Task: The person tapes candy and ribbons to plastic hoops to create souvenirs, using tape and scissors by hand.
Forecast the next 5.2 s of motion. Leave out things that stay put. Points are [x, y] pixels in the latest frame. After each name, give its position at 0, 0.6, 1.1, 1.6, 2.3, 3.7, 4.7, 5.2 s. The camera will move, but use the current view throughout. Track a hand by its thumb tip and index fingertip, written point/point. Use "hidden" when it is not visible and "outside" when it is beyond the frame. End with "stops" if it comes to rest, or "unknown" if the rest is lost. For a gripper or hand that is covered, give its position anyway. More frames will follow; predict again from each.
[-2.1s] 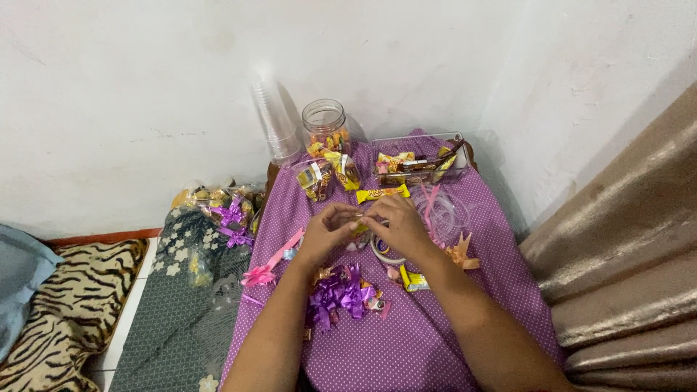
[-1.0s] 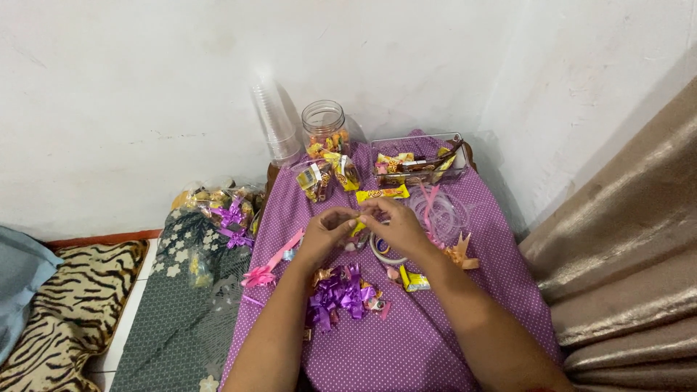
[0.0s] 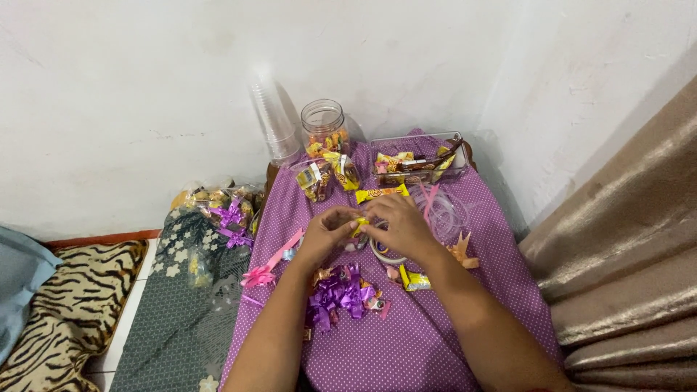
clear round plastic lid: [437, 211] hidden hidden [429, 207] [445, 179] [369, 209] [355, 216] [353, 215]
right hand: [365, 227]/[372, 223] [408, 190]/[410, 191] [430, 210]/[427, 205] [433, 205]/[428, 199] [451, 169]/[448, 158] [376, 210]/[373, 208] [362, 219]/[361, 214] [363, 222]/[361, 215]

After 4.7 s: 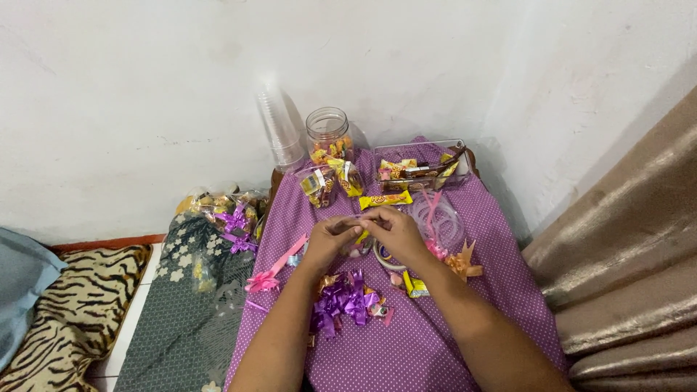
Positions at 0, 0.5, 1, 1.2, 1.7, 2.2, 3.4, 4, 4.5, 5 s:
left hand: [364, 229]/[363, 221] [360, 227]/[362, 224] [363, 231]/[362, 225] [357, 230]/[357, 225] [354, 230]/[354, 222] [349, 229]/[350, 222] [345, 228]/[345, 227] [359, 230]/[348, 207] [359, 229]/[359, 225] [348, 233]/[349, 221]
right hand: [363, 225]/[363, 220] [364, 228]/[362, 221] [363, 228]/[361, 216] [364, 227]/[361, 215] [363, 226]/[361, 215] [366, 225]/[361, 214] [369, 229]/[366, 221] [364, 228]/[367, 219] [365, 227]/[365, 216] [346, 238]/[353, 224]

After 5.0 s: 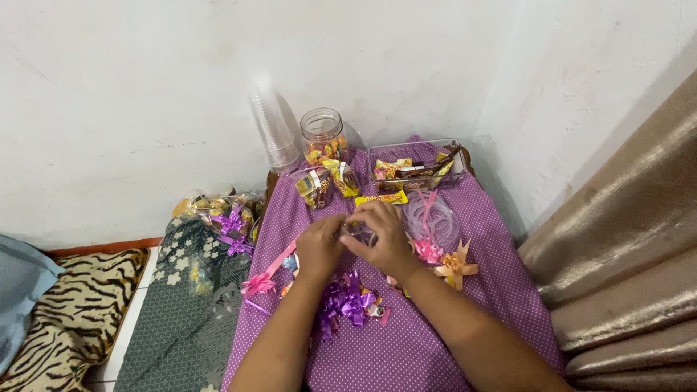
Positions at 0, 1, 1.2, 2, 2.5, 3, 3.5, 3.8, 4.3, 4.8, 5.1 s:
clear plastic cup with candy inside: [351, 236] [342, 223] [343, 223] [347, 226] [351, 233] [350, 231] [347, 230] [346, 229] [345, 230] [333, 221] [332, 221]
clear round plastic lid: [351, 228] [340, 214] [340, 214] [344, 217] [348, 224] [347, 221] [344, 219] [343, 218] [342, 218] [327, 210] [325, 210]
left hand: [345, 233]/[346, 221] [340, 217]/[340, 215] [342, 215]/[342, 215] [349, 220]/[348, 219] [355, 227]/[355, 223] [352, 222]/[351, 219] [350, 221]/[348, 216] [352, 221]/[355, 220] [352, 219]/[351, 226] [334, 214]/[332, 213] [331, 214]/[329, 210]
right hand: [343, 238]/[349, 223] [356, 223]/[355, 213] [357, 221]/[355, 212] [357, 221]/[365, 215] [358, 221]/[359, 219] [362, 224]/[355, 218] [361, 225]/[354, 220] [359, 226]/[352, 221] [354, 232]/[351, 227] [401, 199]/[393, 191] [403, 207]/[398, 199]

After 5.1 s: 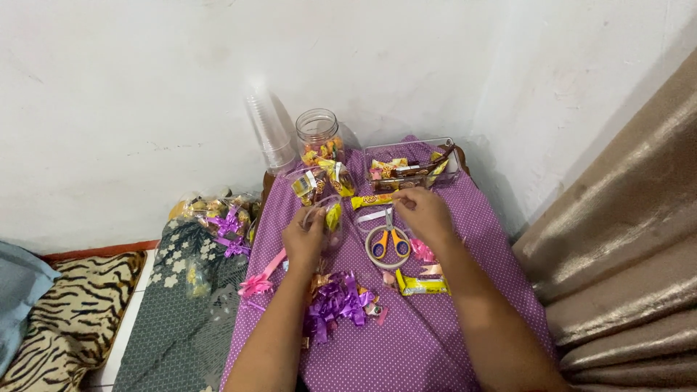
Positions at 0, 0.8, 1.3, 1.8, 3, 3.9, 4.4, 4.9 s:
clear plastic cup with candy inside: [329, 222] [333, 222] [333, 222] [332, 222] [353, 239] stops
clear round plastic lid: [322, 211] [326, 213] [327, 212] [327, 212] [339, 229] [341, 236] stops
orange and purple scissors: [389, 236] [387, 236] [388, 235] [387, 236] [389, 206] [385, 215] [380, 222] [401, 210]
small strip of white tape: [367, 217] [367, 217] [367, 217] [367, 217] [367, 217] [367, 217] [360, 220] [354, 224]
left hand: [328, 215]/[326, 212] [330, 214]/[330, 215] [328, 214]/[330, 215] [333, 215]/[333, 216] [354, 231]/[357, 226] [355, 235]/[354, 232] stops
right hand: [400, 207]/[395, 200] [385, 237]/[400, 233] [388, 251]/[396, 229] [397, 243]/[397, 231] [397, 218]/[390, 207] [389, 222]/[383, 213] [381, 229]/[377, 220] [399, 218]/[392, 213]

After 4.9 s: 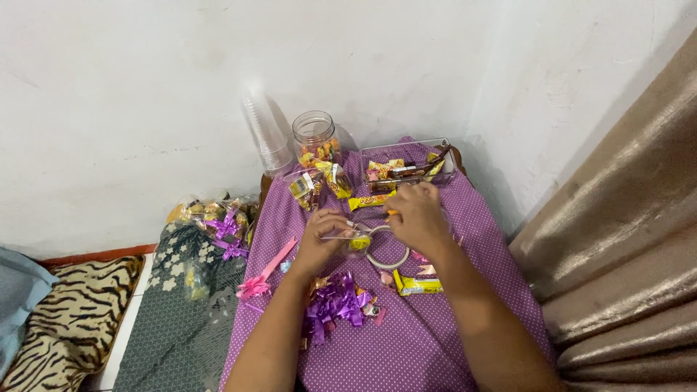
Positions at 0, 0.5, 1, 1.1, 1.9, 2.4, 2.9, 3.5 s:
clear plastic cup with candy inside: [353, 242] [352, 243] [352, 241] [352, 242] [333, 222] stops
clear round plastic lid: [339, 236] [338, 237] [336, 236] [337, 237] [324, 218] [329, 221] [332, 222] [334, 219]
orange and purple scissors: [396, 209] [401, 214] [407, 221] stops
small strip of white tape: [351, 224] [351, 220] [348, 217] [349, 218] [361, 207] [339, 227] [339, 225] [349, 210]
left hand: [352, 236]/[350, 233] [351, 235]/[350, 232] [351, 235]/[350, 233] [350, 235]/[348, 232] [333, 218]/[329, 214] [335, 218]/[334, 213] [338, 225]/[336, 221] [341, 229]/[337, 213]
right hand: [397, 218]/[389, 213] [403, 210]/[401, 200] [358, 223]/[352, 217] [357, 226]/[354, 218] [364, 223]/[364, 225] [343, 236]/[345, 237] [341, 233]/[344, 235] [351, 217]/[351, 223]

